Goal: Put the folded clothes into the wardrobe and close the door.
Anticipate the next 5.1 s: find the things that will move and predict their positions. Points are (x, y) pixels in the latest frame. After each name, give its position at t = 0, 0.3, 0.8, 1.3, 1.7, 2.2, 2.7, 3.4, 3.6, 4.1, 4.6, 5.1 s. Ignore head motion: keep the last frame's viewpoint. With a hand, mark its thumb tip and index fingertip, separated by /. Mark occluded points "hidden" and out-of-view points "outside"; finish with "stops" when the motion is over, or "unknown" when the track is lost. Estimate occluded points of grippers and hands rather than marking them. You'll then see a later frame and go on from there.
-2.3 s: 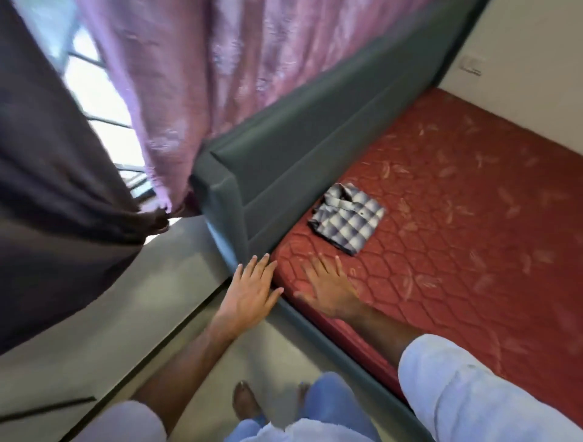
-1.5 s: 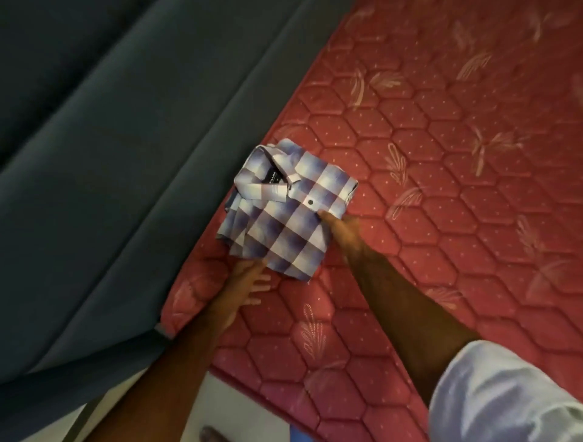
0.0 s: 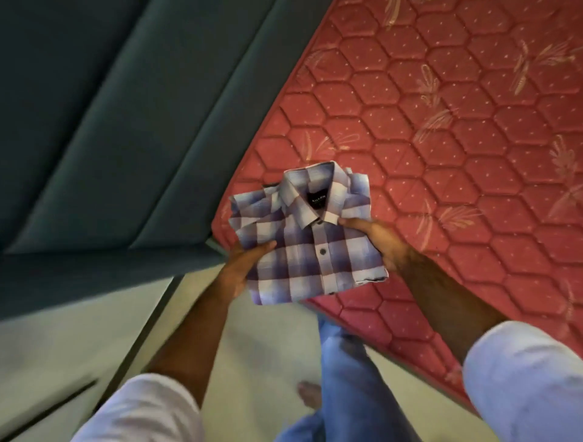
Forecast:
folded plaid shirt: (308, 239) (215, 387) outside hidden hidden hidden hidden hidden hidden hidden hidden hidden
left hand: (273, 241)/(263, 238) (175, 356)/(185, 343) outside unknown
right hand: (336, 223)/(333, 223) (268, 330)/(270, 311) outside unknown

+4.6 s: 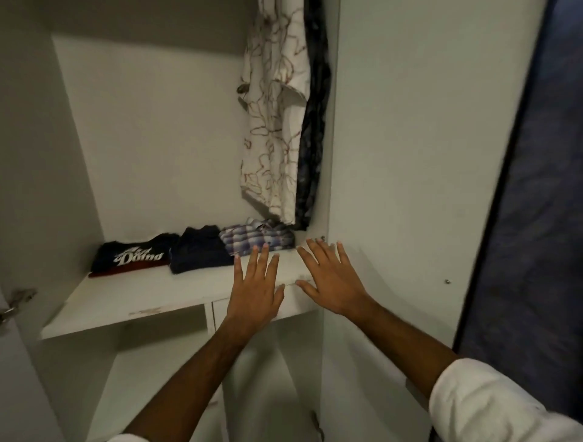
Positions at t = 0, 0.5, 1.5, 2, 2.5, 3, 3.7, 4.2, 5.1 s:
wardrobe door with keyhole: (419, 173) (419, 173) (412, 58) (283, 93) (266, 123) (266, 134) (265, 148) stops
wardrobe door with inside latch: (20, 392) (20, 392) (20, 392) (20, 392) (20, 392) (20, 392) (20, 392) outside (30, 171)
left hand: (282, 286)/(272, 262) (394, 242)/(379, 197) (445, 241)/(407, 167) (232, 224)/(233, 193) (204, 207)/(198, 190) (198, 227)/(194, 213) outside unknown
right hand: (298, 281)/(304, 253) (442, 188)/(459, 126) (424, 128)/(446, 90) (254, 216)/(259, 174) (223, 248)/(233, 195) (231, 246)/(233, 195) (32, 330)/(13, 263) outside (16, 298)/(61, 239)

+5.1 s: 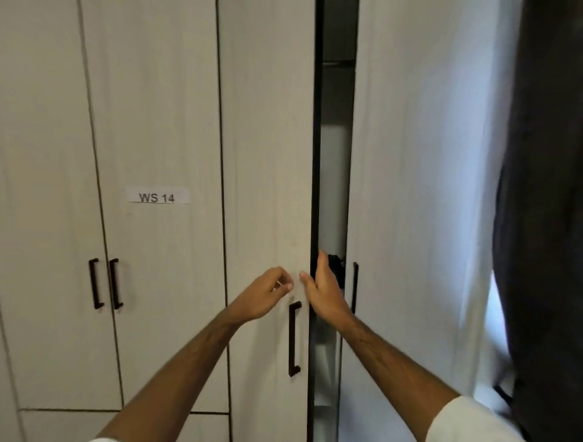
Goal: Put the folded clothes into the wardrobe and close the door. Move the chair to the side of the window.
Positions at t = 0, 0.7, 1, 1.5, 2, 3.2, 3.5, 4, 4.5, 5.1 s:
wardrobe door with inside latch: (270, 210) (289, 201) (287, 200) (291, 205) stops
left hand: (289, 283)/(289, 282) (342, 281)/(336, 283) (343, 277)/(335, 278) (329, 293)/(326, 279) (313, 297)/(310, 273) outside unknown
right hand: (297, 272)/(311, 247) (342, 264)/(341, 223) (344, 263)/(341, 220) (343, 260)/(340, 220) (341, 256)/(339, 220) outside outside outside outside outside

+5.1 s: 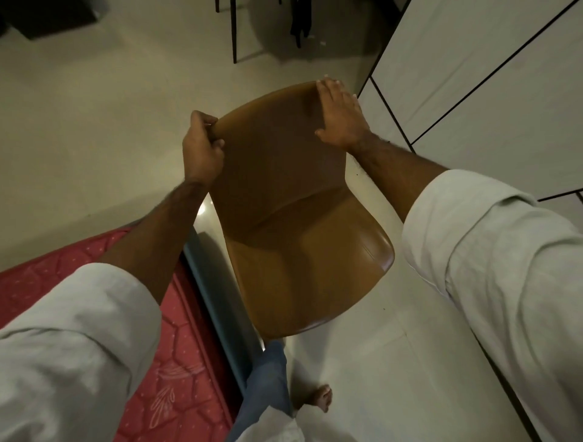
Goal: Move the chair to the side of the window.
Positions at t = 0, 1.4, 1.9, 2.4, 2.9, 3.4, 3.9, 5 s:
brown leather chair: (291, 210) (377, 323) (431, 377) outside outside outside outside outside
left hand: (215, 145)/(212, 127) (403, 388)/(444, 406) outside outside outside outside outside outside
right hand: (319, 134)/(323, 82) (535, 381)/(535, 355) outside outside outside outside outside outside

